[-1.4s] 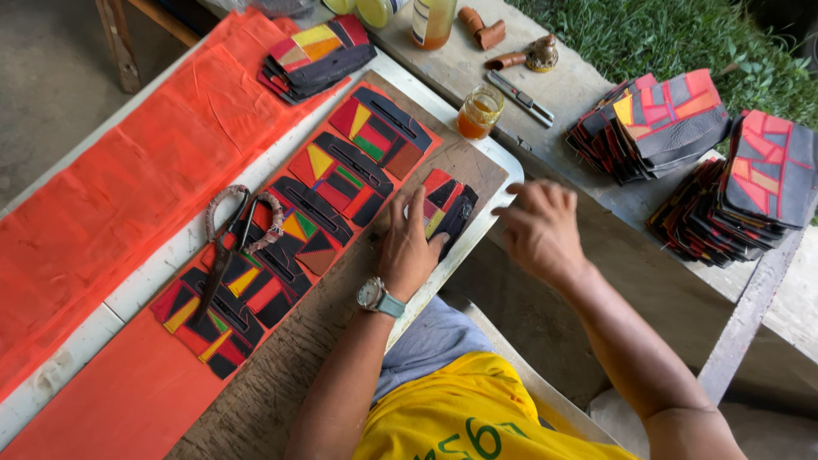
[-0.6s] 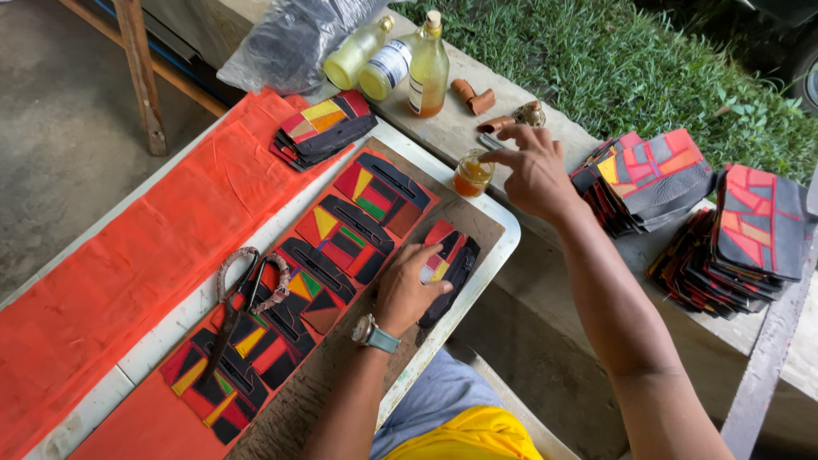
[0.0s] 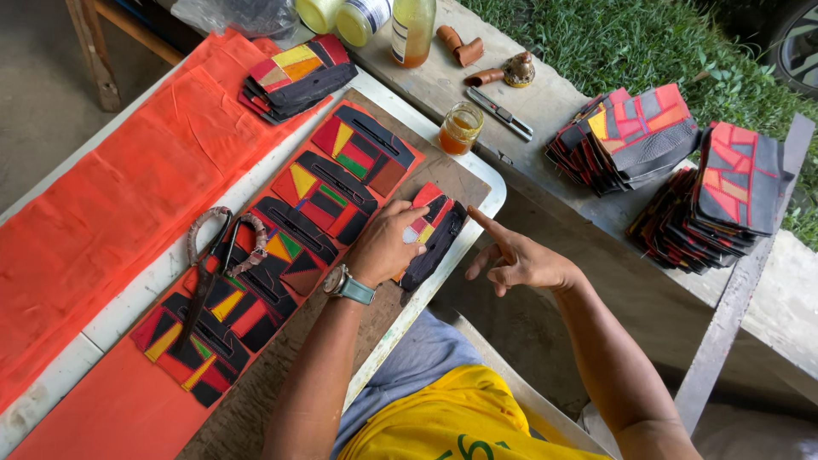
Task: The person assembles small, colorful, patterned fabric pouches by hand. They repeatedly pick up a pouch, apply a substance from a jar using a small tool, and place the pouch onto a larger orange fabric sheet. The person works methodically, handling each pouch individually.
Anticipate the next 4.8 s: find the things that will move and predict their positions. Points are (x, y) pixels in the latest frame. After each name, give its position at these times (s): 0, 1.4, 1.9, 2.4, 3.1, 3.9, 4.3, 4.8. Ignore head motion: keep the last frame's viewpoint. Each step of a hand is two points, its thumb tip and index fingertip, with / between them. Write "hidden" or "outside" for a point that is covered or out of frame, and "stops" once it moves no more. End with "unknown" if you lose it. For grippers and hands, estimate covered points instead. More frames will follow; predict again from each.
patchwork pouch with grey and green patches: (432, 230) (431, 223) (425, 228) (427, 229) (430, 230) (405, 216) stops
left hand: (421, 250)/(424, 209) (423, 238)/(422, 208) (417, 243)/(417, 211) (418, 247)/(419, 215) (423, 245)/(422, 213) (416, 249)/(420, 228) stops
right hand: (496, 277)/(472, 209) (501, 139)/(463, 114) (481, 305)/(459, 221) (463, 321)/(444, 249) (450, 318)/(425, 281) (480, 150)/(477, 131) (480, 290)/(461, 221) (469, 299)/(448, 233)

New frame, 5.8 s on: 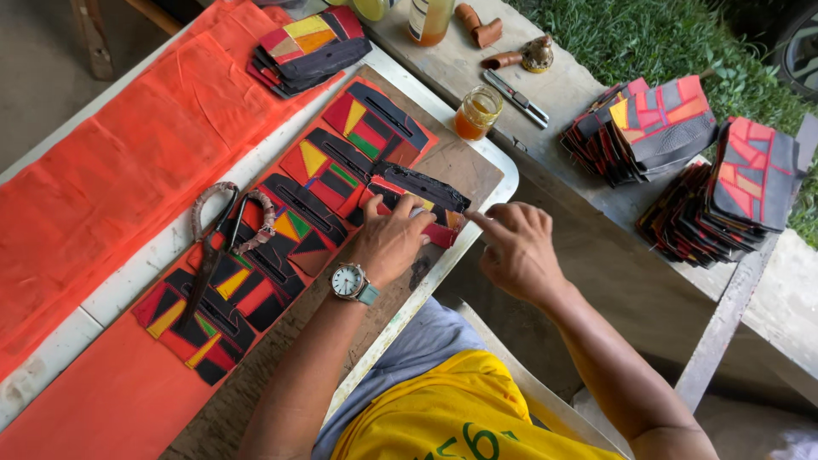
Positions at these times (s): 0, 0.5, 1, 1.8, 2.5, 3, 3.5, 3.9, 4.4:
patchwork pouch with grey and green patches: (417, 202) (427, 206) (433, 215) (429, 196) (427, 198) (430, 202) stops
left hand: (426, 240)/(430, 220) (425, 217)/(421, 204) (423, 229)/(424, 190) (421, 208)/(421, 170) (419, 216)/(419, 176) (422, 219)/(421, 175) (420, 217)/(423, 175) (422, 219)/(422, 176) (427, 215)/(402, 160)
right hand: (493, 253)/(470, 220) (511, 124)/(488, 94) (521, 130)/(492, 103) (489, 117)/(485, 86) (509, 191)/(495, 118) (478, 261)/(456, 200) (460, 285)/(450, 218) (460, 297)/(429, 246) (461, 288)/(447, 261)

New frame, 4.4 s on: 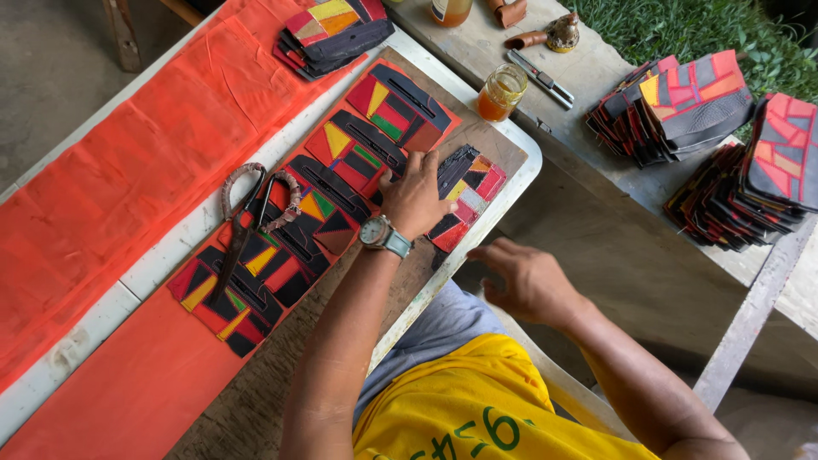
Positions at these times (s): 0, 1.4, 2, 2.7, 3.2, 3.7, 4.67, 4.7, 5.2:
patchwork pouch with grey and green patches: (463, 195) (439, 169) (439, 164) (438, 168) (437, 166) (431, 163) (74, 312) (62, 331) (139, 376)
left hand: (456, 209)/(433, 153) (435, 180)/(415, 170) (439, 176)/(416, 166) (433, 179)/(413, 170) (432, 179)/(413, 169) (428, 174)/(410, 161) (60, 348)/outside (39, 365)/outside (106, 385)/(60, 394)
right hand: (490, 282)/(476, 254) (503, 242)/(483, 181) (521, 96)/(519, 69) (499, 240)/(486, 174) (487, 262)/(468, 197) (481, 243)/(457, 215) (238, 299)/(236, 202) (235, 298)/(227, 207) (250, 316)/(213, 241)

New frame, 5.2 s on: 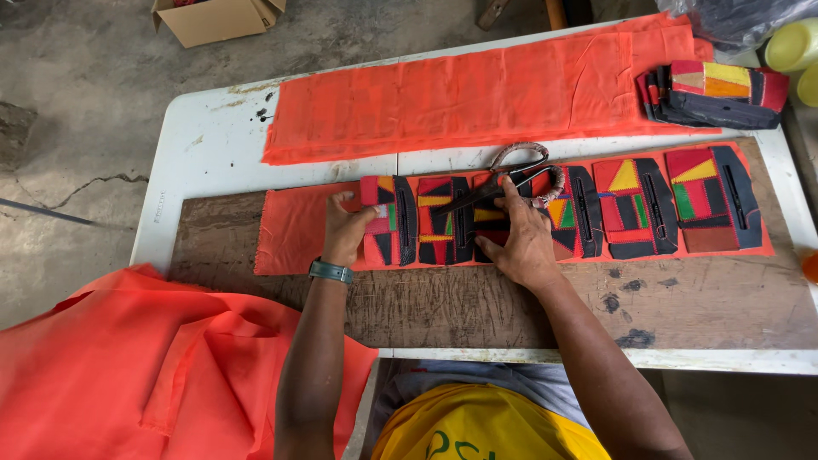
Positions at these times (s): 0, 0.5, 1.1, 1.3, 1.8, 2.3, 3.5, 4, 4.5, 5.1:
scissors with cloth-wrapped handles: (502, 185) (502, 185) (497, 189) (499, 189) (526, 187) (520, 183) (527, 172) stops
left hand: (376, 209)/(353, 193) (375, 207)/(359, 193) (384, 223)/(357, 205) (383, 225)/(348, 198) (394, 209)/(376, 186) (367, 210)/(391, 210) (340, 139)/(365, 147) (396, 126)/(415, 134) (398, 153)/(422, 151) (400, 210)/(423, 207)
right hand: (481, 243)/(512, 177) (477, 241)/(506, 175) (477, 216)/(486, 164) (491, 205)/(495, 163) (522, 196)/(526, 159) (520, 194)/(522, 159) (520, 192)/(523, 155) (520, 190)/(524, 152) (522, 192)/(528, 152) (520, 198)/(526, 159)

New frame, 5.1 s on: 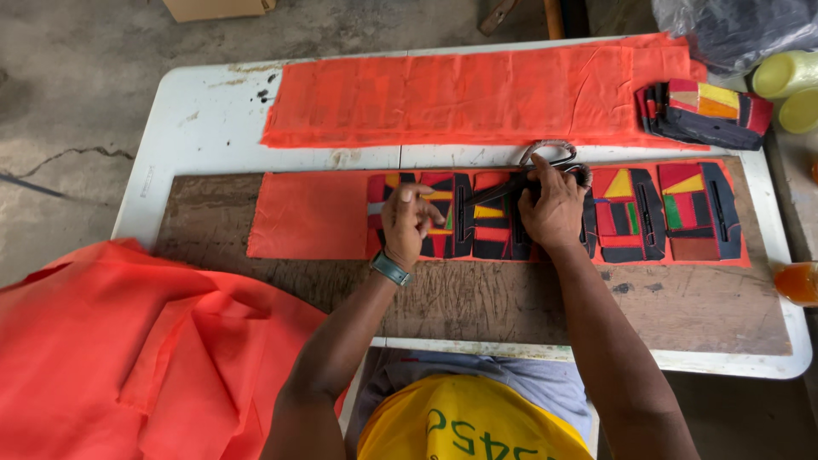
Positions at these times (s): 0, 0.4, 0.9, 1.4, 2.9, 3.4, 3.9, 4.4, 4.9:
patchwork pouch with yellow and orange patches: (717, 112) (717, 112) (717, 112) (717, 112) hidden (583, 213) (626, 285) (706, 270) (705, 283)
left hand: (409, 198)/(431, 198) (386, 205)/(406, 206) (347, 194)/(372, 199) (380, 140)/(390, 152) (450, 171)/(452, 149) (591, 200)/(603, 183) (642, 267)/(657, 248) (721, 253)/(746, 230) (717, 267)/(744, 247)
right hand: (526, 196)/(535, 158) (526, 196)/(537, 158) (527, 196)/(537, 158) (527, 192)/(536, 155) (694, 164)/(753, 117) (769, 298)/outside outside outside outside

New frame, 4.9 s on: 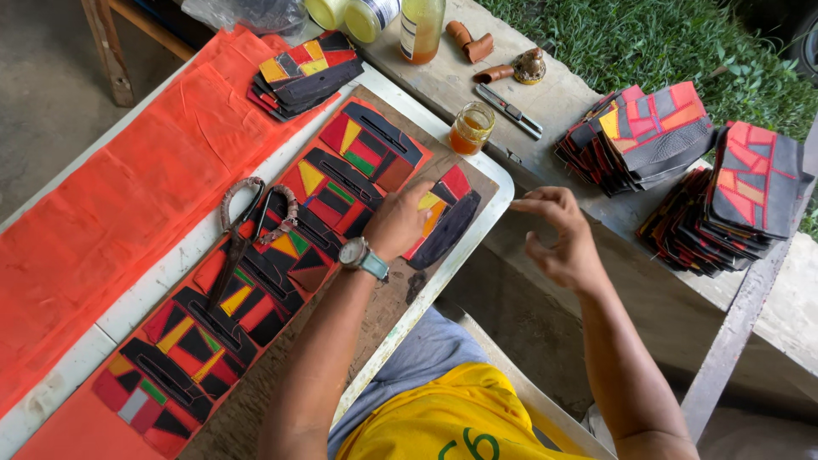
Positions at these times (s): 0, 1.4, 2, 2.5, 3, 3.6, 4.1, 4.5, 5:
left hand: (429, 214)/(429, 186) (431, 216)/(429, 187) (430, 209)/(426, 171) (422, 221)/(430, 185) (422, 221)/(430, 184) (423, 222)/(428, 187) (427, 227)/(430, 195) stops
right hand: (533, 239)/(516, 207) (502, 245)/(484, 205) (500, 130)/(467, 117) (532, 215)/(511, 160) (496, 264)/(467, 212) (489, 236)/(485, 199) (497, 138)/(475, 110) (514, 137)/(478, 119) (481, 301)/(460, 227)

